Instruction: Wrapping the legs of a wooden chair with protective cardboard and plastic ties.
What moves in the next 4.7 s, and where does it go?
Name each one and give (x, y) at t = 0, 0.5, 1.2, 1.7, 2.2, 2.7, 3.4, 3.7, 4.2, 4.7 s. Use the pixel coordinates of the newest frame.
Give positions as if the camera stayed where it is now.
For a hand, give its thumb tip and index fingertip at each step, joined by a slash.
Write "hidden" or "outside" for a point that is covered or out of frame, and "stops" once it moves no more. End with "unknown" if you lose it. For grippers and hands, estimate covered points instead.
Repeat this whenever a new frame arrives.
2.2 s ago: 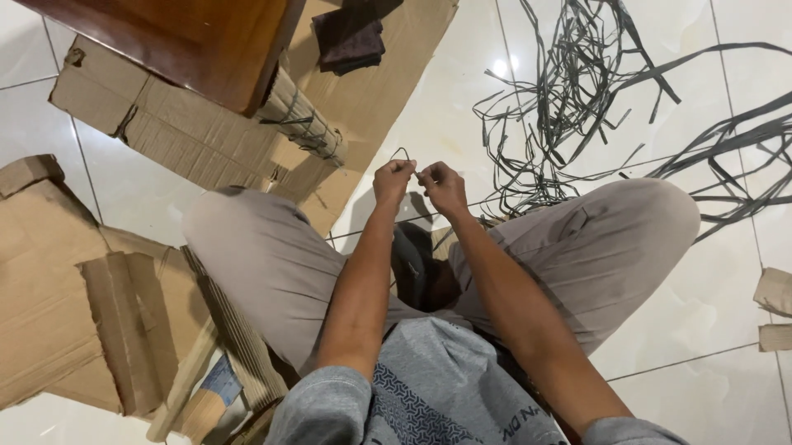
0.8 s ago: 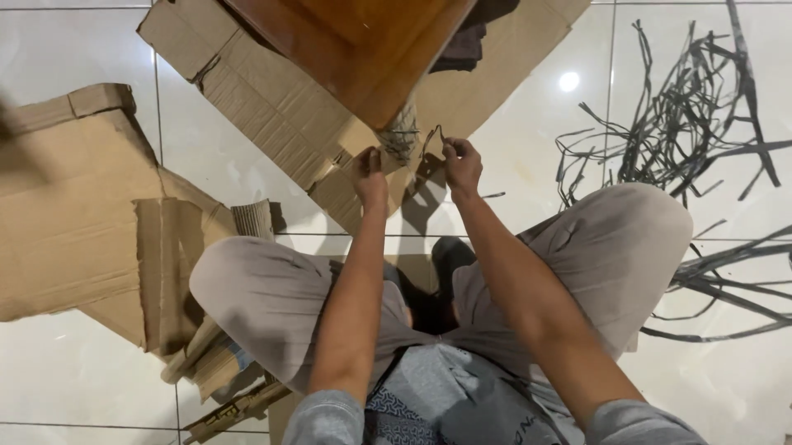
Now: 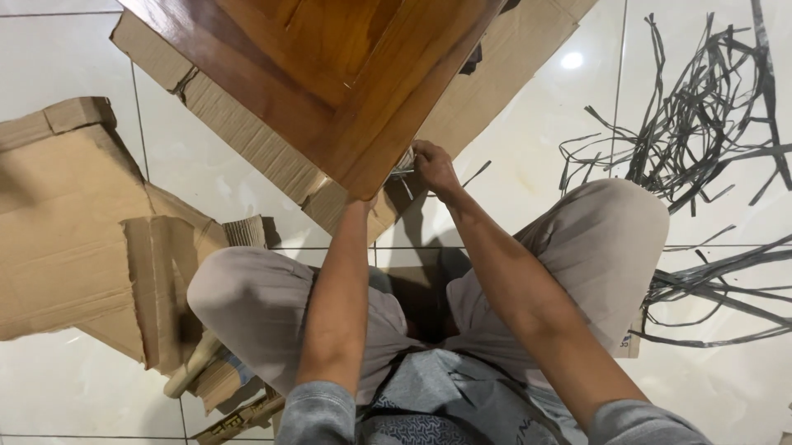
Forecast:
short black plastic tie: (406, 166) (405, 162) (407, 171) (405, 180) stops
left hand: (367, 141)/(367, 140) (366, 147)/(367, 151) (384, 174)/(375, 177) (395, 185)/(394, 187) (404, 186)/(405, 189) (406, 190)/(406, 190) (404, 192)/(409, 189) (403, 193)/(405, 186) (404, 191)/(401, 192) (380, 173)/(396, 175)
right hand: (417, 157)/(405, 154) (417, 157)/(404, 150) (420, 172)/(419, 169) (416, 192)/(419, 191) (417, 201)/(409, 199) (417, 207)/(408, 206) (405, 179)/(417, 182) (408, 178)/(418, 180) (411, 184)/(417, 184) (407, 183)/(412, 183)

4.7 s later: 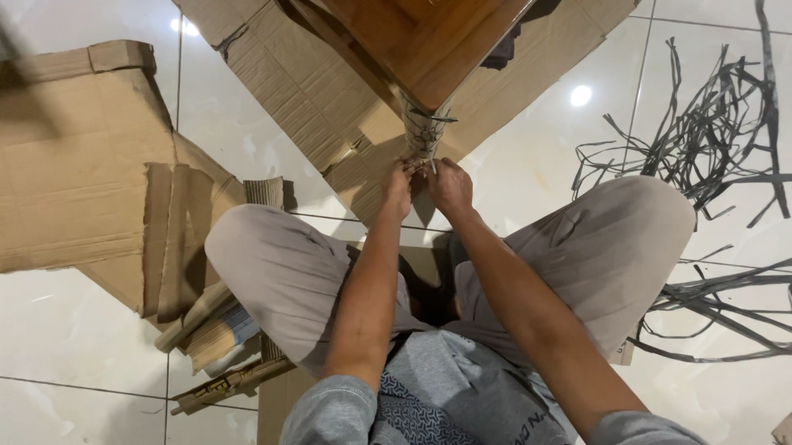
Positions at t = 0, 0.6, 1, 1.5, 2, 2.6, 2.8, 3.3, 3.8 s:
left hand: (402, 155)/(417, 160) (417, 152)/(413, 156) (413, 174)/(413, 172) (405, 156)/(399, 158) (410, 159)/(395, 171) (414, 169)/(414, 168) (422, 169)/(422, 163) (426, 174)/(426, 166) (423, 175)/(425, 168)
right hand: (427, 169)/(431, 170) (428, 167)/(434, 163) (425, 176)/(420, 170) (442, 163)/(449, 159) (440, 161)/(453, 152) (446, 157)/(452, 160) (441, 166)/(438, 168) (438, 163)/(438, 167) (427, 158)/(432, 161)

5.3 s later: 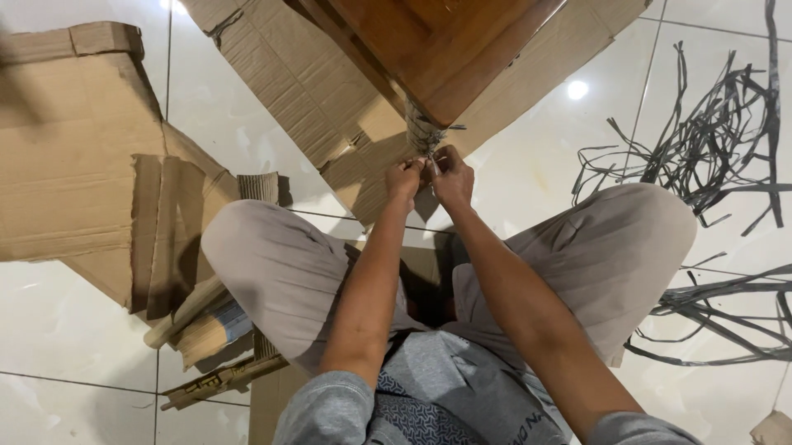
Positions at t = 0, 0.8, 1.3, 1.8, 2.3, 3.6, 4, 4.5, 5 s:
short black plastic tie: (428, 158) (430, 159) (426, 159) (424, 156) (423, 151) (433, 141) stops
left hand: (426, 158)/(420, 160) (423, 163)/(421, 163) (417, 164)/(416, 161) (412, 159)/(411, 166) (413, 156)/(408, 160) (418, 145)/(409, 139) (421, 144)/(407, 125) stops
right hand: (428, 162)/(435, 158) (428, 165)/(431, 161) (425, 164)/(428, 160) (433, 161)/(433, 163) (431, 153)/(430, 156) (448, 139)/(453, 138) (441, 149)/(441, 149) stops

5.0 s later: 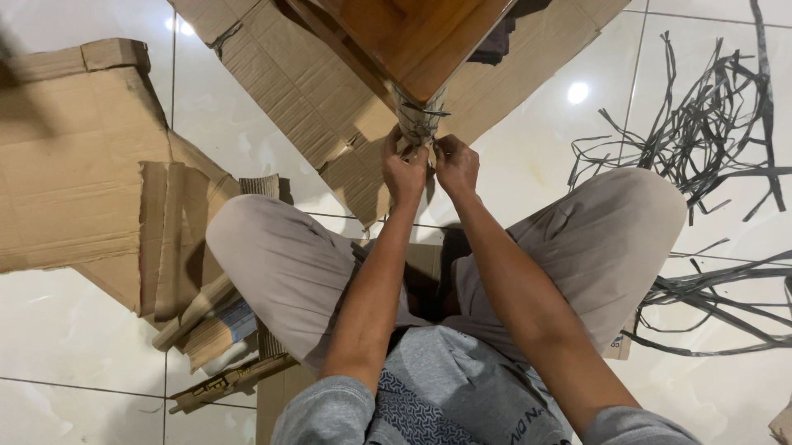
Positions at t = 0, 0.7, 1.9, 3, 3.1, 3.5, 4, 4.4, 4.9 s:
short black plastic tie: (428, 143) (424, 144) (422, 138) (419, 134) (418, 136) (419, 145) (392, 174) stops
wooden chair: (412, 35) (412, 35) (412, 35) (412, 35) (412, 35) (412, 35) (412, 35) (412, 35) outside
left hand: (424, 146)/(398, 127) (425, 147)/(398, 128) (426, 144)/(399, 124) (423, 148)/(399, 125) (423, 146)/(398, 125) (410, 152)/(399, 124) (381, 131)/(377, 116) (306, 24)/outside outside
right hand: (437, 148)/(438, 146) (433, 144)/(436, 143) (433, 137)/(434, 136) (435, 129)/(438, 125) (434, 130)/(439, 125) (435, 133)/(433, 138) (457, 112)/(449, 119) (523, 27)/(497, 8) outside

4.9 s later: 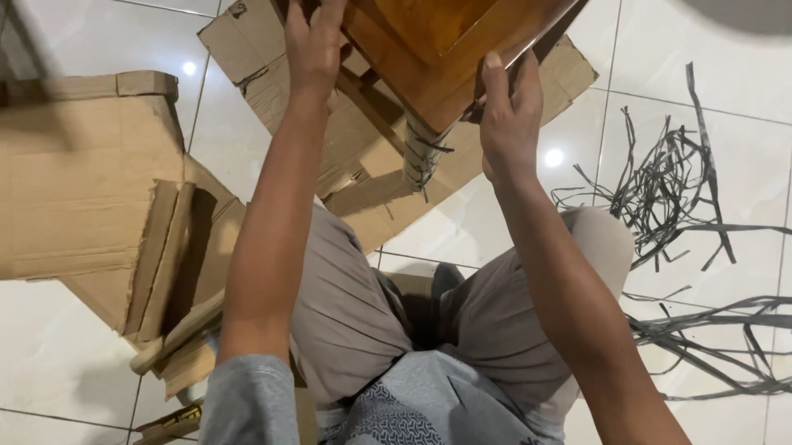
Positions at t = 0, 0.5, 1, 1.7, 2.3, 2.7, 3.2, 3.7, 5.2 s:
wooden chair: (433, 43) (453, 39) (478, 38) (475, 36) (424, 67) (398, 57) (369, 39) (359, 29) (307, 44)
left hand: outside outside outside (388, 21)/(396, 20) (368, 99)/(376, 99) (278, 101)/(296, 84) (232, 61)/(254, 48) (177, 57)/(222, 24) (263, 178)/(247, 162)
right hand: (494, 61)/(491, 38) (552, 41)/(545, 23) (613, 15)/(597, 9) outside/(629, 26) (645, 22)/(627, 35) (634, 63)/(626, 47) outside (614, 2)/outside (564, 7)/outside

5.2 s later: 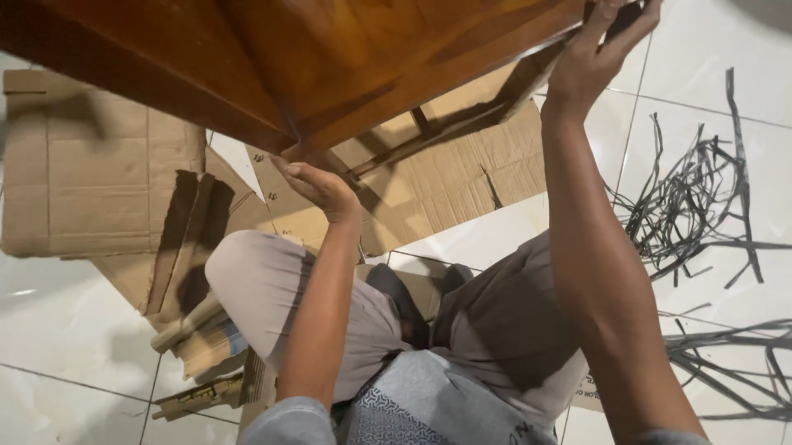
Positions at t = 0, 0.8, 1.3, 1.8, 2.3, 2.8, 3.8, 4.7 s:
wooden chair: (359, 56) (475, 60) stops
folded corrugated cardboard strip: (257, 383) (257, 383) (257, 383) (257, 383) (257, 383) (332, 332) (395, 312) (324, 311)
left hand: (289, 171)/(272, 152) (370, 161)/(342, 168) (461, 218)/(460, 209) (437, 232)/(435, 225) (413, 269)/(401, 260) (385, 283)/(365, 278) (410, 257)/(403, 241) (290, 247)/(284, 253)
right hand: (614, 12)/outside (478, 135)/(496, 121) (466, 209)/(470, 199) (436, 221)/(435, 216) (394, 247)/(393, 244) (393, 259)/(391, 253) (428, 235)/(426, 220) (402, 230)/(399, 215)

